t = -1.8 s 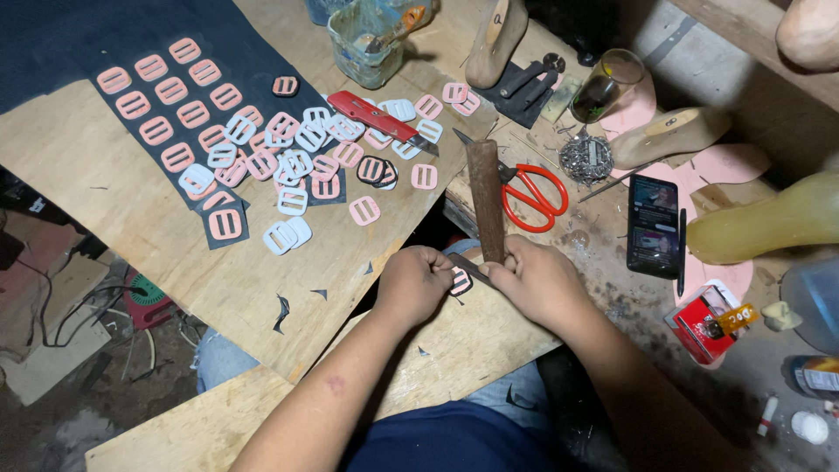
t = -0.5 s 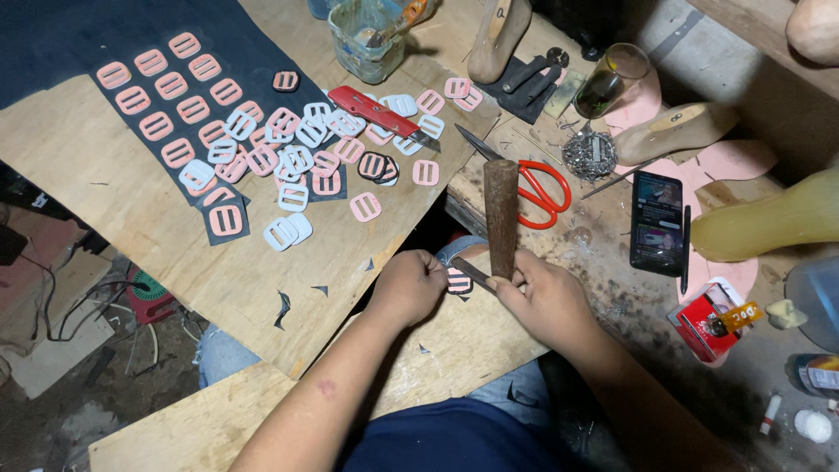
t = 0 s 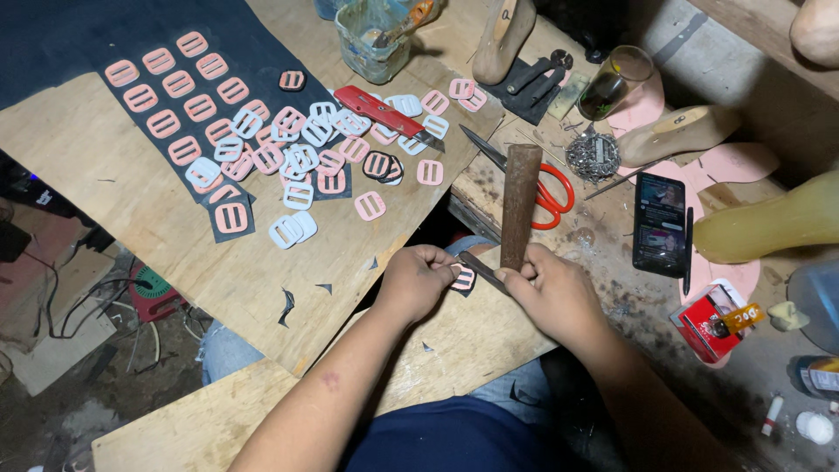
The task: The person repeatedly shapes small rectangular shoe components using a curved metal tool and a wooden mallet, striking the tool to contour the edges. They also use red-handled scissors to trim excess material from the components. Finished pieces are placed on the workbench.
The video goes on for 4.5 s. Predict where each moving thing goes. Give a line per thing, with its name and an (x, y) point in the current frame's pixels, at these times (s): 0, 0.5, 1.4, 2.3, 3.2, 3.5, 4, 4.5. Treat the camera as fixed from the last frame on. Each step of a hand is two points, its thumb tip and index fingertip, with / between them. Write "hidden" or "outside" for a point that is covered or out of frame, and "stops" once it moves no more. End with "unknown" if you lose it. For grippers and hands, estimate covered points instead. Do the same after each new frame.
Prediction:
wooden-handled cobbler's hammer: (516, 220) (500, 226) (487, 230) (472, 223) (480, 218) (451, 225) (450, 229) (609, 289)
left hand: (460, 270)/(454, 271) (452, 269)/(452, 267) (447, 276)/(445, 279) (451, 285)/(443, 277) (451, 293)/(441, 281) (453, 290)/(442, 280) (451, 292)/(438, 283) (452, 300)/(453, 279)
right hand: (503, 277)/(518, 268) (494, 280)/(507, 267) (491, 281)/(510, 274) (486, 274)/(506, 265) (490, 273)/(512, 268) (475, 268)/(489, 252) (474, 275)/(483, 253) (562, 292)/(566, 263)

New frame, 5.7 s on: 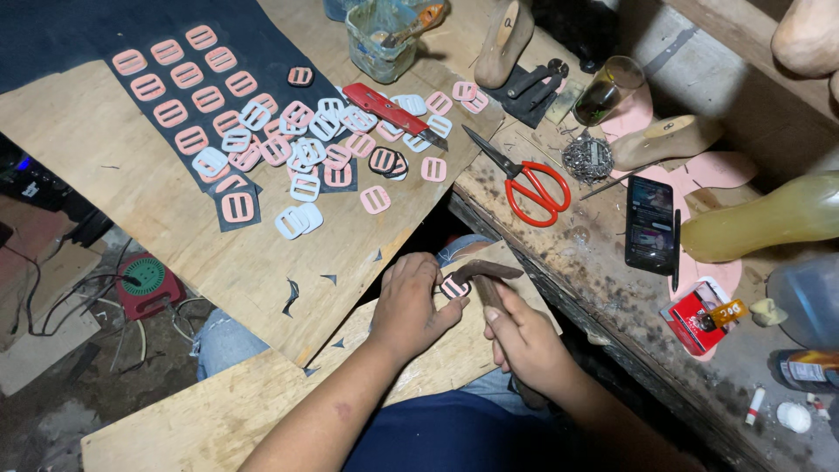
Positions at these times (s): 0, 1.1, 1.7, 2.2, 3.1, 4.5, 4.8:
wooden-handled cobbler's hammer: (498, 315) (518, 306) (503, 316) (527, 304) (495, 316) (521, 301) (497, 314)
pink buckle with trimmed dark backing: (455, 286) (458, 286) (453, 289) (453, 289) (451, 286) (423, 295) (439, 306)
left hand: (462, 301)/(438, 277) (468, 311)/(447, 296) (459, 305)/(447, 291) (461, 310)/(445, 291) (465, 307)/(444, 291) (420, 307)/(419, 284) (440, 316)/(434, 298)
right hand: (497, 312)/(488, 279) (508, 313)/(498, 282) (506, 318)/(492, 287) (523, 307)/(507, 285) (494, 316)/(477, 318) (489, 299)/(505, 276) (461, 315)/(475, 289)

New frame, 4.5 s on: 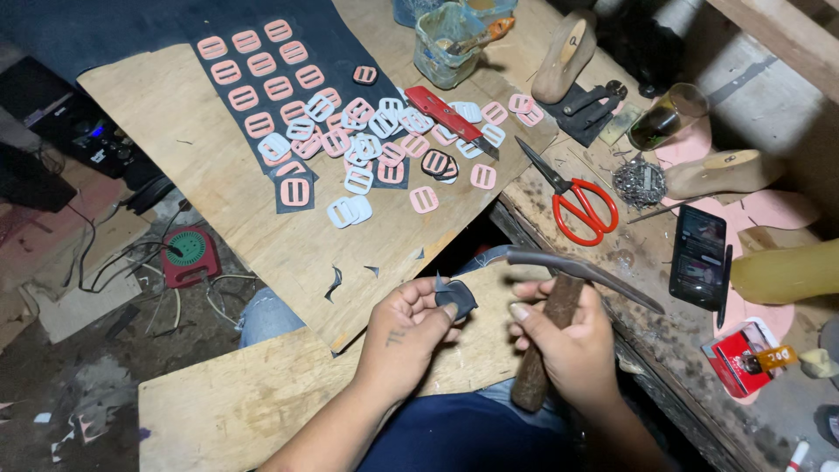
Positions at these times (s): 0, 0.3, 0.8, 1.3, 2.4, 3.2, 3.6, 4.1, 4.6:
wooden-handled cobbler's hammer: (553, 319) (525, 328) (534, 328) (598, 295) (527, 333) (527, 341) (499, 324) (432, 290) (443, 294)
pink buckle with trimmed dark backing: (455, 299) (469, 313) (477, 330) (464, 309) (424, 157) stops
pink buckle on dark fabric square: (295, 193) (295, 193) (295, 193) (295, 193) (295, 193) (295, 193) (312, 192) (307, 209) (360, 279)
left hand: (451, 311)/(452, 289) (470, 322)/(465, 304) (471, 331)/(470, 307) (466, 307)/(463, 299) (416, 178)/(411, 173) (309, 199)/(257, 175) (322, 203)/(282, 181) (304, 209)/(265, 179) (357, 283)/(365, 272)
right hand: (521, 313)/(538, 292) (489, 325)/(506, 300) (500, 325)/(507, 309) (579, 298)/(596, 273) (472, 328)/(492, 313) (478, 328)/(493, 308) (468, 320)/(475, 298) (410, 286)/(422, 269) (574, 211)/(589, 185)

